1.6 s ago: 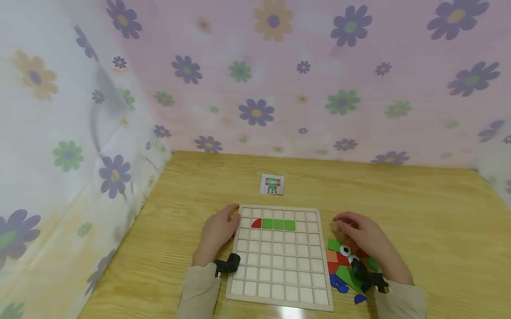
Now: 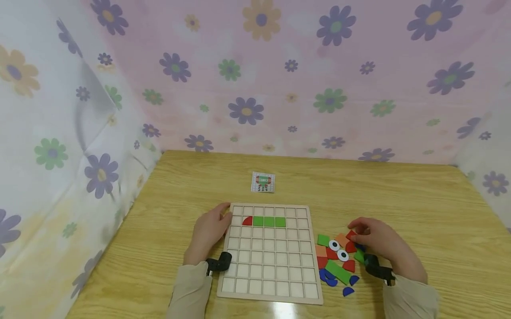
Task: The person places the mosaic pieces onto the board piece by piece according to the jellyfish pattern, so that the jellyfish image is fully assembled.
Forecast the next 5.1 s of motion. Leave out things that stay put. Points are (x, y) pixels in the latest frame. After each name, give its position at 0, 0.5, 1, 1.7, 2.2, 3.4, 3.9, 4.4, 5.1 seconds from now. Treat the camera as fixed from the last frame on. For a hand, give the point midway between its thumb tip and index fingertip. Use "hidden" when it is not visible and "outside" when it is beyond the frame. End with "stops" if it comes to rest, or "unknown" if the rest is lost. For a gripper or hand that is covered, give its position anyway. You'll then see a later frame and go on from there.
red quarter-circle piece: (351, 236) (350, 230) (348, 228) (334, 223) (328, 219) (305, 214) (299, 212) (291, 218) (290, 221)
right hand: (354, 234) (355, 232) (352, 232) (337, 222) (330, 221) (305, 218) (300, 215) (292, 216) (292, 222)

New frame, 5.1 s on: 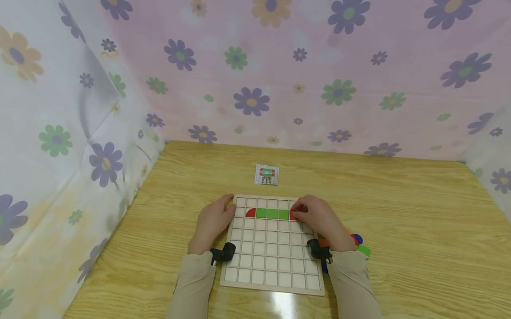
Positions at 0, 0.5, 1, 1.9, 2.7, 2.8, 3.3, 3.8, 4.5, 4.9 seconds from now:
orange square piece: (324, 244) (324, 244) (324, 244) (324, 244) (324, 244) (324, 244) (323, 243) (324, 243) (320, 233) (316, 231)
right hand: (296, 215) (298, 211) (301, 209) (320, 229) (325, 246) (326, 245) (325, 245) (326, 242) (320, 235) (317, 233)

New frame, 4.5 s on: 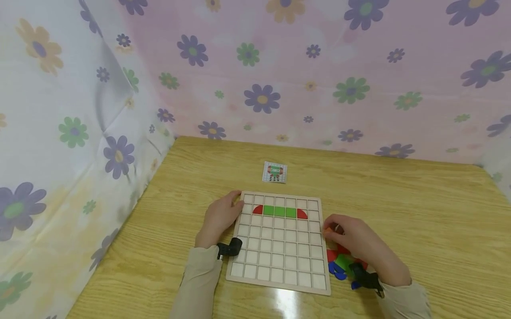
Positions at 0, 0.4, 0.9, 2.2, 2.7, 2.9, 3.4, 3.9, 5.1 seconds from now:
orange square piece: (328, 233) (324, 231) (308, 225) (266, 222) (259, 215) (257, 216) stops
right hand: (328, 235) (325, 233) (308, 222) (268, 219) (261, 214) (260, 215) (261, 218) (258, 219) (298, 225)

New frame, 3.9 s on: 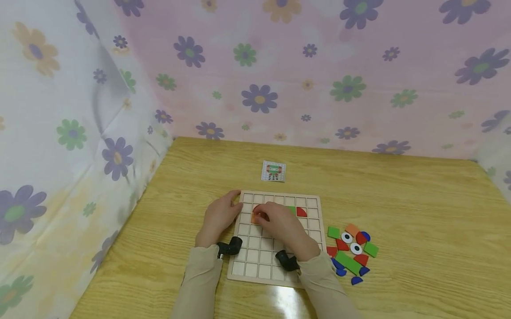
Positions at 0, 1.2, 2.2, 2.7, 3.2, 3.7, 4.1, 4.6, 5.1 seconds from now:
round white eye piece: (347, 237) (347, 237) (347, 237) (347, 237) (345, 237) (339, 223) (340, 224) (337, 220) (329, 218)
right hand: (258, 218) (297, 223) (337, 220) (347, 234) (347, 237) (342, 225) (344, 226) (340, 220) (331, 218)

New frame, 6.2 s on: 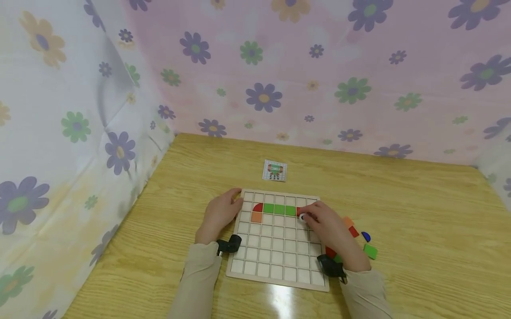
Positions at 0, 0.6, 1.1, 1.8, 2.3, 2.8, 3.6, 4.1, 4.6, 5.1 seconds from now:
round white eye piece: (303, 218) (285, 215) (276, 217) (269, 218) stops
right hand: (305, 217) (289, 216) (281, 216) (274, 218) (273, 219) (273, 221) (274, 217) (289, 217) (307, 219) (330, 224)

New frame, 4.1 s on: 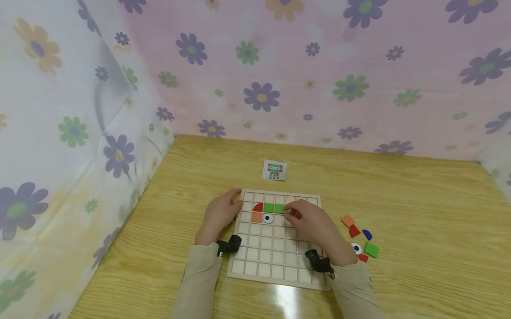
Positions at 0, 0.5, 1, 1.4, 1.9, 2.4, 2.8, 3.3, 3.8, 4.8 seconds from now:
round white eye piece: (356, 248) (356, 248) (356, 248) (356, 248) (355, 247) (349, 239) (349, 238) (342, 227) (321, 222) (295, 218)
right hand: (289, 217) (306, 218) (329, 223) (343, 231) (356, 242) (352, 242) (352, 239) (341, 229) (323, 222) (297, 217)

